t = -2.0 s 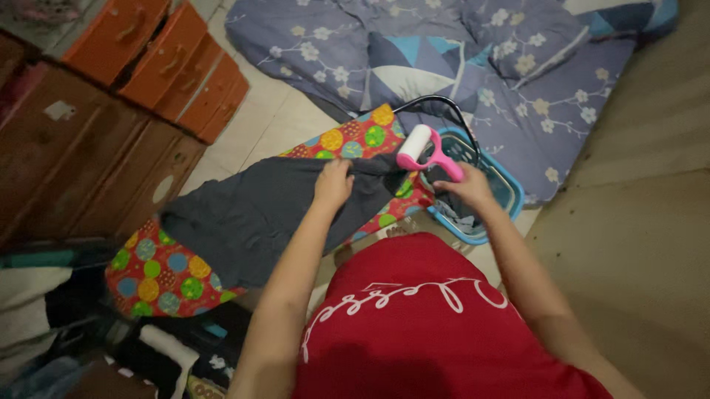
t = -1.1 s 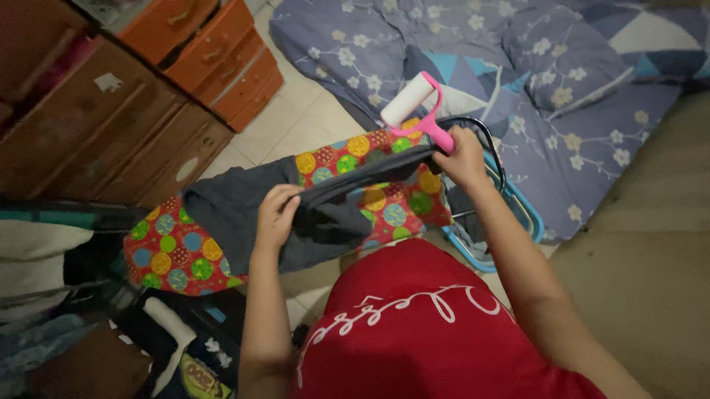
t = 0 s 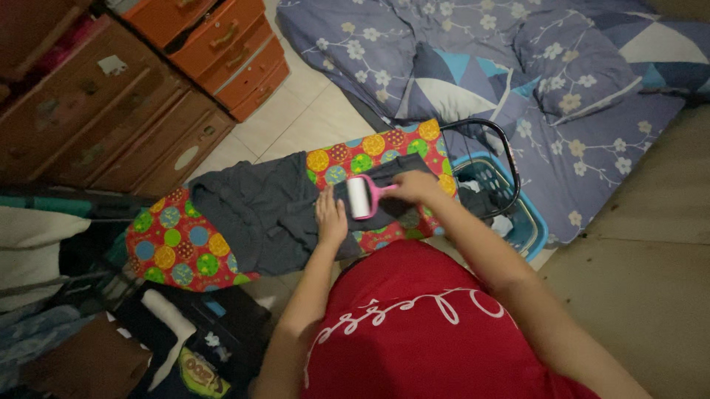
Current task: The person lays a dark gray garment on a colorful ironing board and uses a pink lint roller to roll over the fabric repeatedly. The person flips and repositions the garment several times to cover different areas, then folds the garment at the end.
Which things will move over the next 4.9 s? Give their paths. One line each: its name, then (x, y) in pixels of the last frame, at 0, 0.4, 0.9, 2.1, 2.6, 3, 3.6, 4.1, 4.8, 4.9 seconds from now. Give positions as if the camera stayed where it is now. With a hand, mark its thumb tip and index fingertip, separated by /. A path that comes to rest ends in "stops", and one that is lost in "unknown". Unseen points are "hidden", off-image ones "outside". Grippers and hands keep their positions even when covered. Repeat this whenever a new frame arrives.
dark gray garment: (286, 211) (286, 211) (286, 211) (286, 211) (286, 211) (286, 211) (300, 205) (291, 204) (231, 225) (244, 216)
pink lint roller: (369, 195) (452, 179) (359, 189) (392, 182) (489, 171) (485, 177) (502, 174) stops
left hand: (341, 200)/(330, 185) (362, 219)/(333, 185) (365, 223)/(332, 184) (365, 221)/(333, 183) (376, 212)/(352, 176) (394, 205)/(388, 181) (263, 229)/(223, 229) (249, 232)/(247, 219) (140, 281)/(148, 260) (142, 266)/(152, 249)
right hand: (381, 195)/(397, 188) (463, 177)/(481, 171) (371, 186)/(388, 176) (410, 183)/(427, 178) (497, 190)/(507, 197) (472, 200)/(485, 185) (366, 223)/(353, 205) (329, 186)/(314, 168) (266, 173)/(258, 166) (281, 179)/(277, 173)

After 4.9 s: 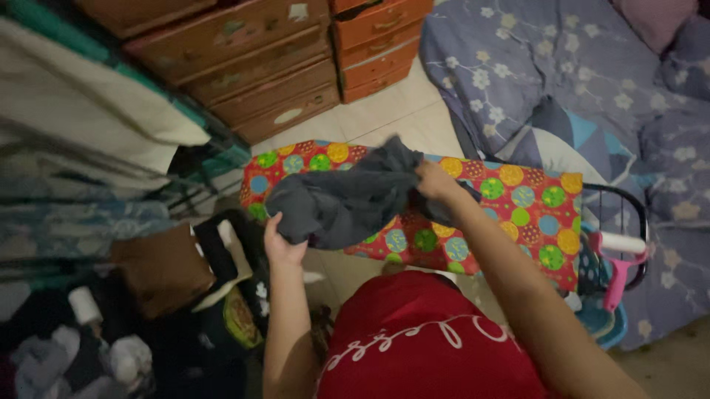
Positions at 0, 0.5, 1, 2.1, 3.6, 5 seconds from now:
dark gray garment: (355, 199) (482, 256) (498, 310) (499, 224) (494, 226) (508, 227)
pink lint roller: (620, 260) (620, 260) (620, 260) (620, 260) (582, 244) (470, 242)
left hand: (281, 215)/(289, 201) (452, 216)/(454, 211) (461, 282)/(468, 287) (419, 184)/(417, 176) (533, 270)/(538, 250) (434, 215)/(412, 200)
right hand: (418, 182)/(414, 174) (541, 298)/(523, 284) (574, 325)/(559, 310) (573, 245)/(584, 232) (621, 279)/(624, 277) (514, 260)/(512, 254)

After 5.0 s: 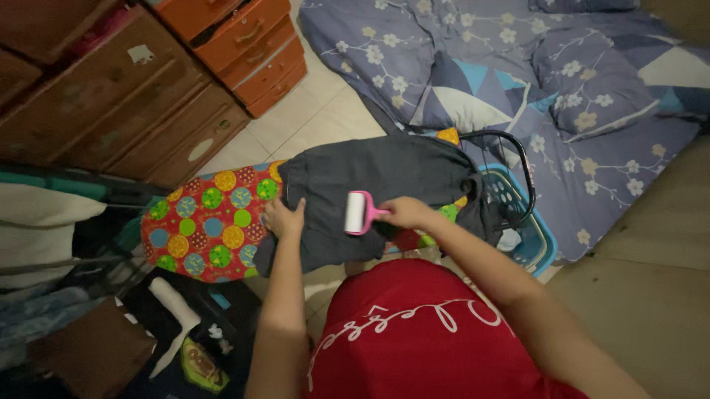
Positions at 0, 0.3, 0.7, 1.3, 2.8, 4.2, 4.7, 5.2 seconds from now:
dark gray garment: (377, 188) (375, 189) (334, 202) (288, 223) (350, 211) (331, 210) stops
pink lint roller: (364, 213) (323, 211) (392, 199) (299, 205) (456, 153) (429, 170) (290, 219) (409, 194)
left hand: (301, 200)/(275, 194) (299, 202)/(284, 197) (263, 222)/(250, 222) (243, 198)/(228, 199) (262, 170)/(267, 170) (266, 178)/(262, 177) stops
right hand: (375, 218)/(380, 212) (340, 216)/(343, 209) (414, 200)/(418, 192) (322, 201)/(333, 192) (478, 169)/(480, 161) (444, 170)/(460, 166) (314, 214)/(329, 207) (425, 196)/(438, 190)

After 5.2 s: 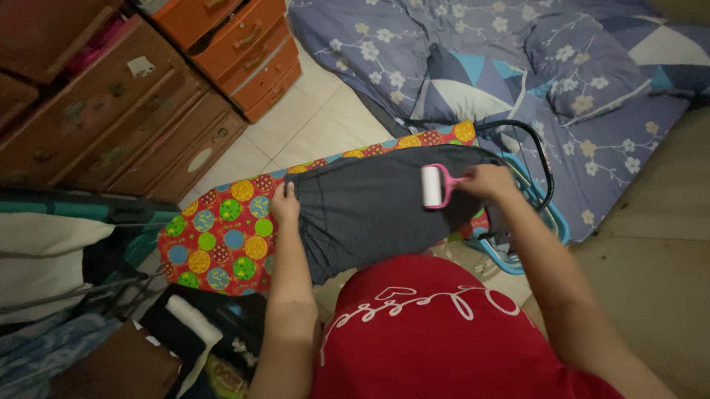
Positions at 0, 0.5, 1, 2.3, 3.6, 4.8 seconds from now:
dark gray garment: (383, 202) (383, 202) (383, 202) (329, 211) (347, 203) (338, 201)
pink lint roller: (442, 185) (342, 180) (386, 173) (432, 184) (485, 115) (430, 164)
left hand: (291, 180)/(286, 179) (291, 179)/(284, 178) (289, 181)/(284, 181) (316, 194)/(303, 177) (361, 179)/(353, 174) (382, 186)/(361, 167)
right hand: (451, 187)/(463, 180) (358, 180)/(370, 173) (394, 174)/(407, 164) (443, 187)/(456, 184) (504, 150)/(505, 136) (446, 164)/(453, 158)

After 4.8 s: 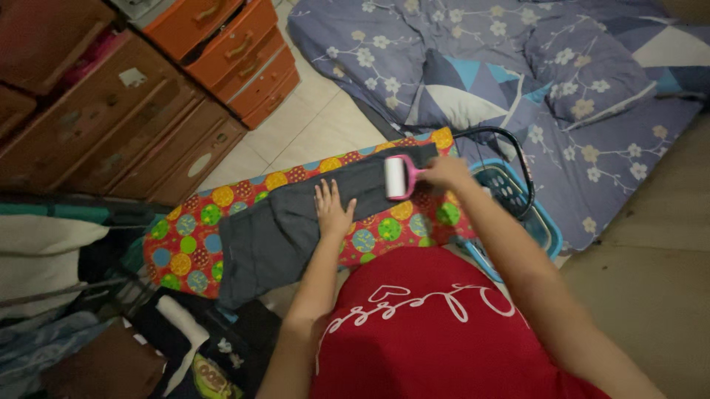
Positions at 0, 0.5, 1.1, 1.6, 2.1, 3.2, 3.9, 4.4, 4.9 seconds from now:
dark gray garment: (305, 216) (305, 216) (305, 216) (305, 216) (305, 216) (272, 198) (295, 226) (321, 207) (350, 193)
pink lint roller: (405, 176) (427, 154) (420, 161) (494, 178) (506, 191) stops
left hand: (353, 200)/(332, 180) (364, 208)/(330, 179) (365, 213)/(331, 179) (362, 208)/(329, 175) (324, 209)/(317, 193) (214, 170)/(200, 169) (250, 231)/(234, 231) (259, 220)/(259, 211) (287, 239)/(285, 229)
right hand: (415, 178)/(426, 171) (437, 161)/(452, 156) (431, 162)/(443, 158) (501, 187)/(508, 193) (399, 215)/(397, 204) (302, 125)/(308, 119) (355, 214)/(350, 217) (379, 171)/(385, 162) (421, 206)/(426, 189)

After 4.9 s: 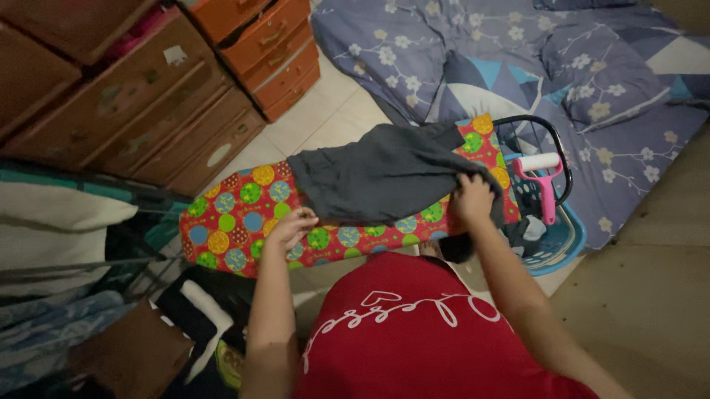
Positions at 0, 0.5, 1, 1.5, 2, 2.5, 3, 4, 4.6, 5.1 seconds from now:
dark gray garment: (390, 172) (406, 158) (395, 166) (376, 162) (386, 199) (394, 190) (394, 190) (394, 190) (369, 195) (361, 187)
pink lint roller: (541, 176) (541, 176) (541, 176) (541, 176) (541, 176) (535, 184) (448, 204) (499, 194) (399, 147) (388, 204)
left hand: (319, 219)/(317, 210) (346, 193)/(340, 190) (319, 182)/(307, 167) (255, 164)/(218, 146) (317, 253)/(322, 241) (400, 235)/(400, 214) (413, 241)/(413, 228) (414, 247)/(416, 237) (425, 246)/(423, 225) (367, 249)/(372, 231)
right hand: (455, 192)/(460, 176) (471, 171)/(477, 159) (482, 152)/(486, 143) (483, 141)/(483, 130) (483, 205)/(482, 192) (527, 210)/(549, 198) (467, 218)/(472, 204) (522, 200)/(522, 191) (404, 154)/(410, 152) (396, 206)/(398, 200)

